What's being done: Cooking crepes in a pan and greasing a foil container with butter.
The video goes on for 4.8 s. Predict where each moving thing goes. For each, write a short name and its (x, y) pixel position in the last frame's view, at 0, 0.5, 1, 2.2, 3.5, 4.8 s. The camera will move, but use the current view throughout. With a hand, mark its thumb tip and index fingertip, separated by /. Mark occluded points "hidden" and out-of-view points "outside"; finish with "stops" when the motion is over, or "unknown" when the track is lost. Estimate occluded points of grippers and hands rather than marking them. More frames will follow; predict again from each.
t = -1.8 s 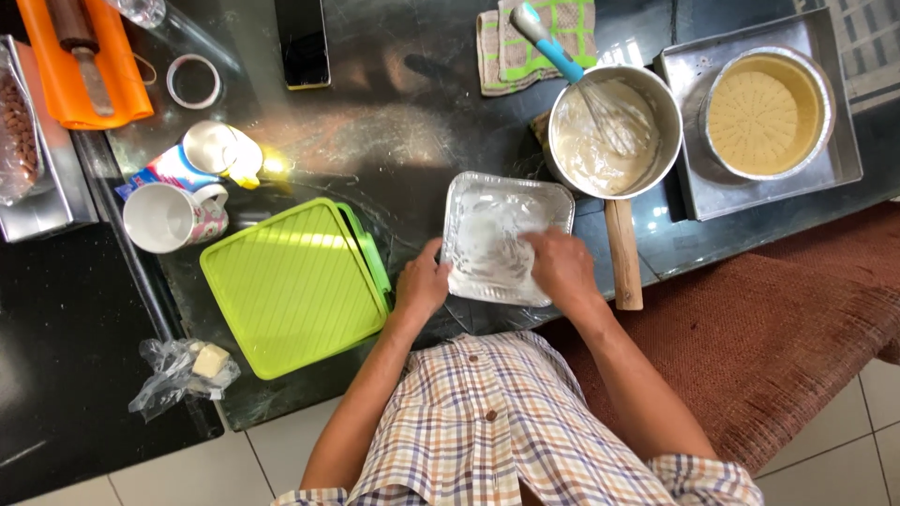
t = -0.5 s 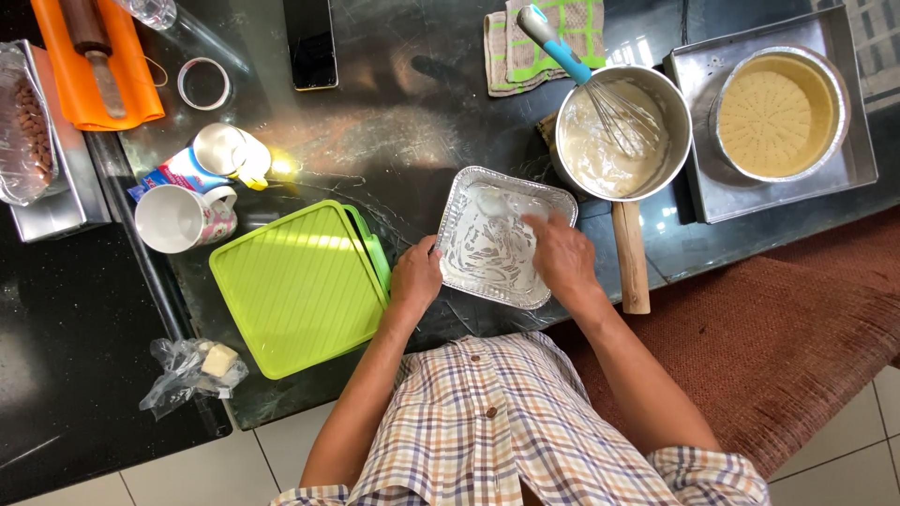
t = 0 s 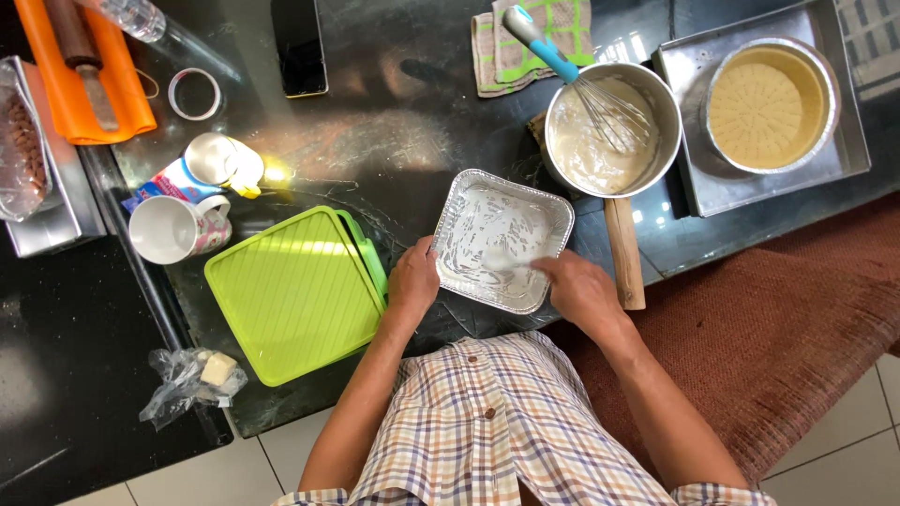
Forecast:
square foil container: (502, 240) (504, 239) (505, 235) (505, 237) (489, 233) (484, 245)
metal spoon: (515, 263) (527, 253) (516, 251) (540, 224) hidden hidden
left hand: (435, 252)/(433, 240) (436, 253)/(435, 241) (439, 255)/(437, 244) (441, 256)/(440, 245) (433, 264)/(422, 239) (418, 303)/(427, 297)
right hand: (561, 268)/(542, 253) (555, 274)/(546, 260) (539, 262)/(539, 257) (565, 245)/(567, 237) (688, 190)/(677, 172) (699, 339)/(728, 324)

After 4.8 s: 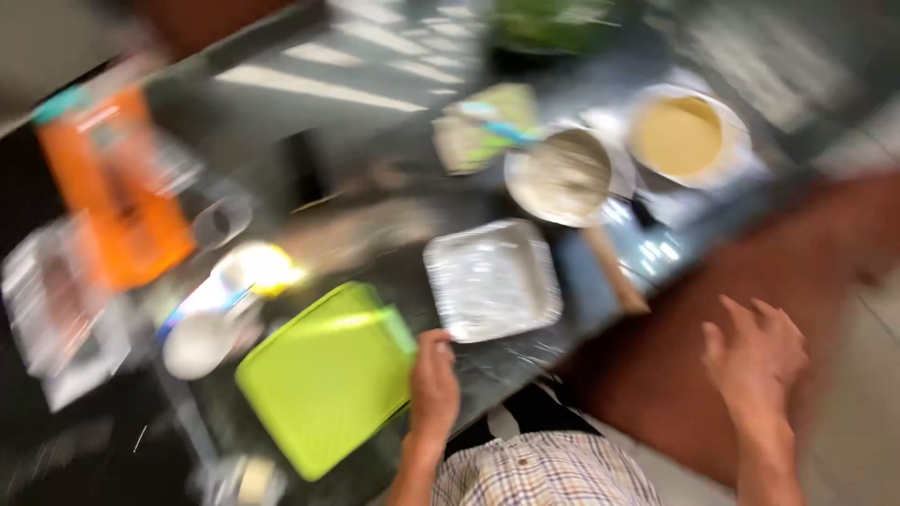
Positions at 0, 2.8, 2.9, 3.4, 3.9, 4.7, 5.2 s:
left hand: (446, 344)/(453, 338) outside outside outside unknown
right hand: (713, 330)/(732, 308) outside outside outside outside unknown

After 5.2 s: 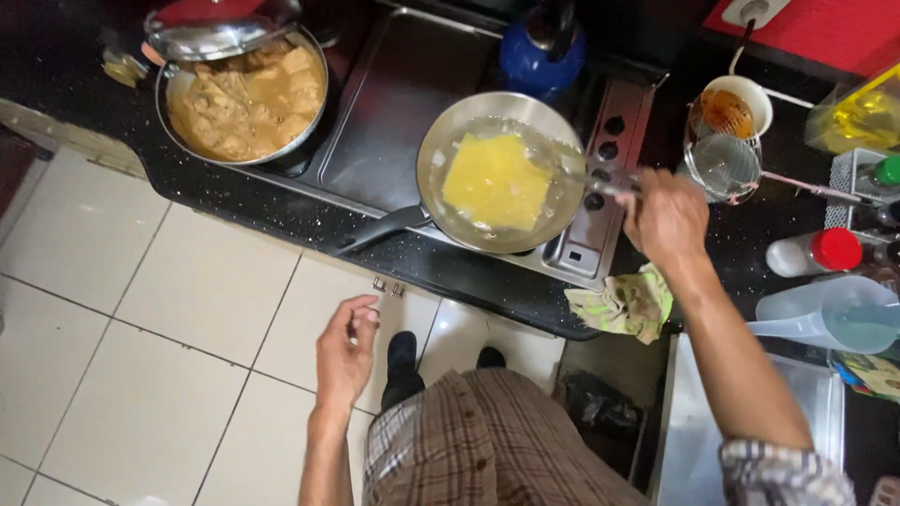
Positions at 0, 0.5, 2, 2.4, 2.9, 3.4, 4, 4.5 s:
metal tongs: (591, 176) (558, 143) (526, 220) (537, 177) (539, 210) (569, 185) (557, 186) (562, 199)
left hand: (375, 314)/(377, 301) (328, 316)/(329, 304) (344, 302)/(346, 290) (349, 302)/(351, 291) (346, 310)/(348, 299) (341, 315)/(344, 304) (355, 308)/(357, 296) (348, 320)/(350, 307)
right hand: (623, 194)/(644, 191) (582, 158)/(596, 144) (579, 235)/(578, 222) (560, 201)/(579, 178) (566, 236)/(586, 223) (583, 220)/(609, 212) (585, 218)/(604, 198) (625, 204)/(603, 181)

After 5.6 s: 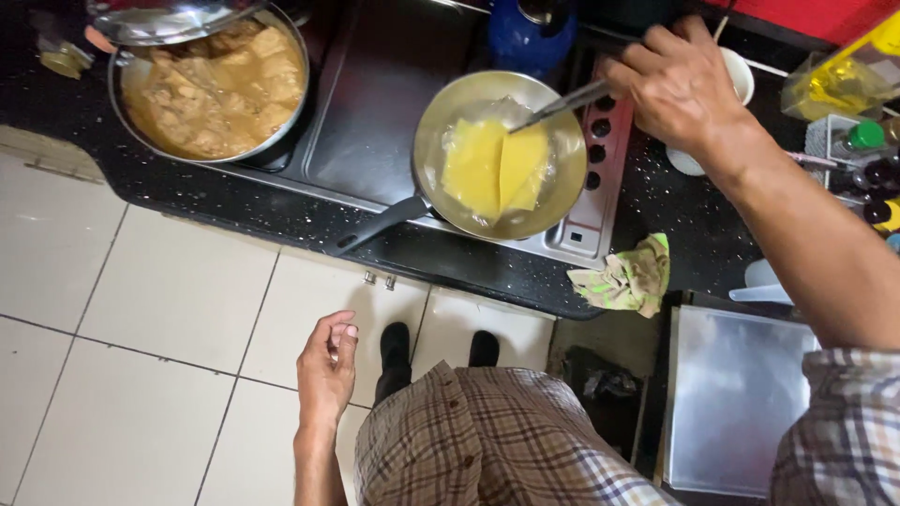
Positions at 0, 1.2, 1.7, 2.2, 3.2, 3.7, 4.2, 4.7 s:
metal tongs: (562, 104) (572, 190) (585, 189) (575, 158) (553, 176) (542, 174) (558, 177) (540, 159)
left hand: (353, 327)/(352, 315) (359, 328)/(359, 315) (364, 333)/(364, 319) (363, 334)/(361, 320) (369, 333)/(369, 319) (365, 337)/(364, 323) (372, 330)/(370, 315) (374, 332)/(374, 317)
right hand: (621, 85)/(623, 76) (647, 193)/(618, 169) (643, 194)/(631, 169) (594, 187)/(625, 191) (585, 197)/(600, 200) (568, 209)/(588, 190) (586, 218)/(606, 191) (564, 190)/(582, 168)

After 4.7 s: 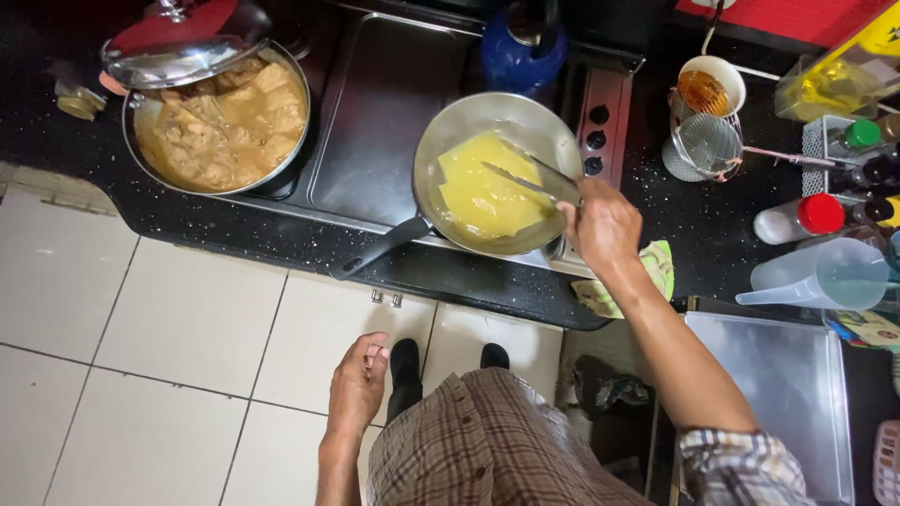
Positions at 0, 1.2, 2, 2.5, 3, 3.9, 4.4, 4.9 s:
metal tongs: (537, 176) (553, 220) (564, 209) (583, 233) (835, 497) (793, 481) stops
left hand: (384, 353)/(383, 337) (396, 344)/(394, 330) (391, 347)/(390, 334) (392, 341)/(393, 327) (422, 341)/(430, 329) (524, 414)/(526, 403) (560, 497)/(541, 470) outside
right hand: (562, 204)/(579, 182) (581, 251)/(597, 222) (586, 237)/(596, 230) (595, 285)/(605, 277) outside outside outside outside

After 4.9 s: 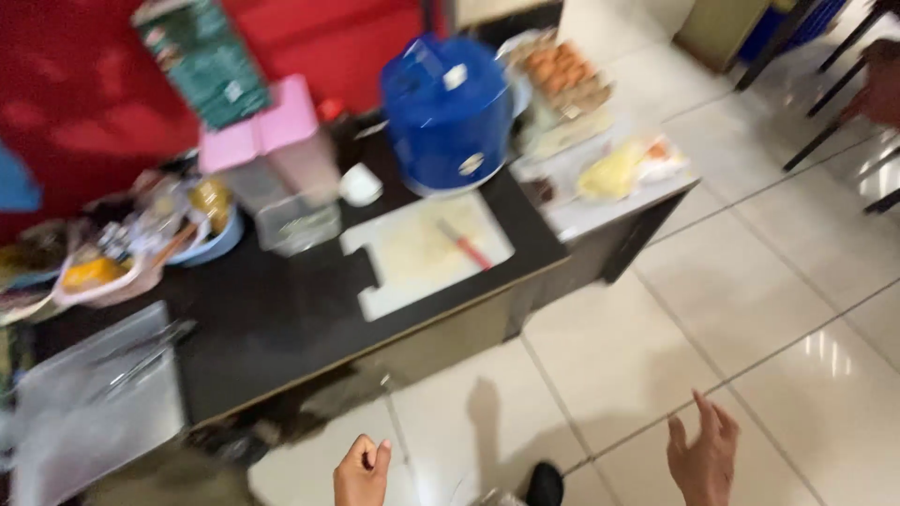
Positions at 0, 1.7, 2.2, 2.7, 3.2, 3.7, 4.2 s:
right hand: (674, 419)/(698, 393) outside unknown

